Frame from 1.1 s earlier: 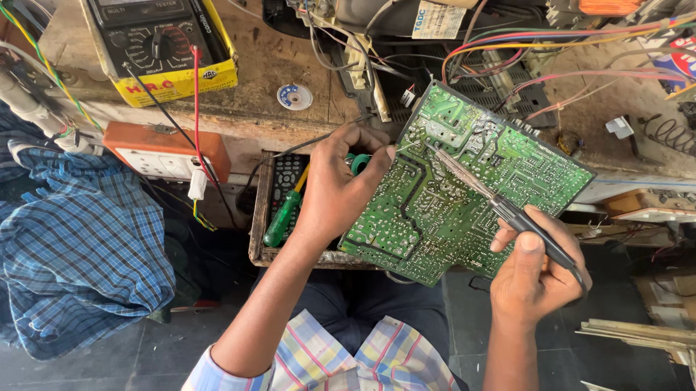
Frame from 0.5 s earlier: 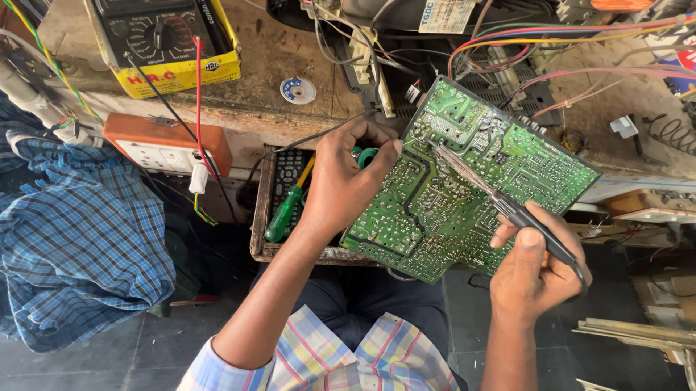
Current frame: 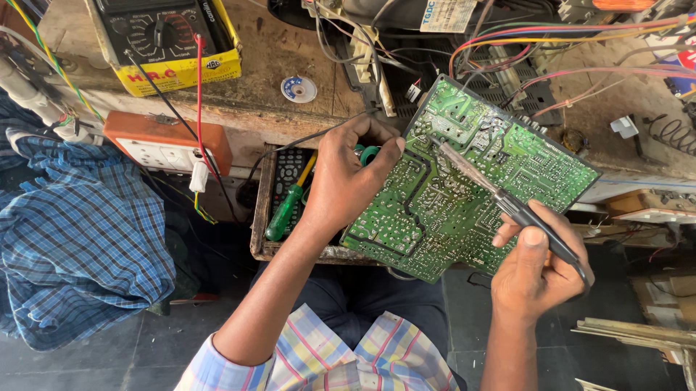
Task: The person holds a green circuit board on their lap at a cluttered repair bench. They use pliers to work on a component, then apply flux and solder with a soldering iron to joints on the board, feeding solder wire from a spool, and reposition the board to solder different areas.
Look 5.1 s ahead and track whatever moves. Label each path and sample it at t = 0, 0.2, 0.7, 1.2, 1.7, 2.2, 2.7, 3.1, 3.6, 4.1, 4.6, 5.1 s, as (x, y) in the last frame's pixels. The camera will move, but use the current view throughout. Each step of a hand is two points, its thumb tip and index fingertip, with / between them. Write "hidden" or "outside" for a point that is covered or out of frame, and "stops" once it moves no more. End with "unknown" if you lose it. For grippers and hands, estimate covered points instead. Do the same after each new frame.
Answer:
black-handled soldering iron: (509, 203) (510, 205) (507, 206) (514, 208) (518, 207) (500, 201) stops
green solder wire spool: (368, 155) (367, 156) (353, 158) (345, 166) (346, 164) (359, 171) (359, 167) stops
left hand: (397, 144)/(389, 149) (397, 143)/(388, 148) (387, 144)/(380, 151) (379, 147)/(373, 158) (378, 146)/(373, 155) (385, 145)/(373, 153) (388, 144)/(376, 151) stops
right hand: (533, 232)/(534, 208) (531, 234)/(533, 210) (532, 234)/(532, 211) (538, 236)/(538, 212) (541, 236)/(541, 211) (524, 228)/(524, 203) (524, 220)/(521, 201) (521, 223)/(518, 203) stops

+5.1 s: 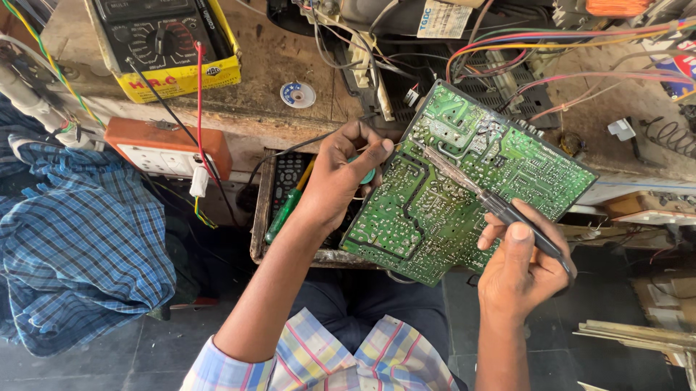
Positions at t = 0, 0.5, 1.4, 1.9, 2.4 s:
black-handled soldering iron: (494, 203) (527, 211) (540, 224) (564, 238) (543, 240)
green solder wire spool: (362, 169) (359, 173) (424, 264) (381, 238) (381, 222)
left hand: (390, 146)/(377, 153) (383, 143)/(373, 151) (460, 269)/(454, 260) (411, 226)/(404, 221) (405, 208)/(401, 201)
right hand: (518, 228)/(518, 207) (562, 243)/(552, 221) (502, 254)/(543, 243) (595, 279)/(593, 247) (580, 261)/(564, 243)

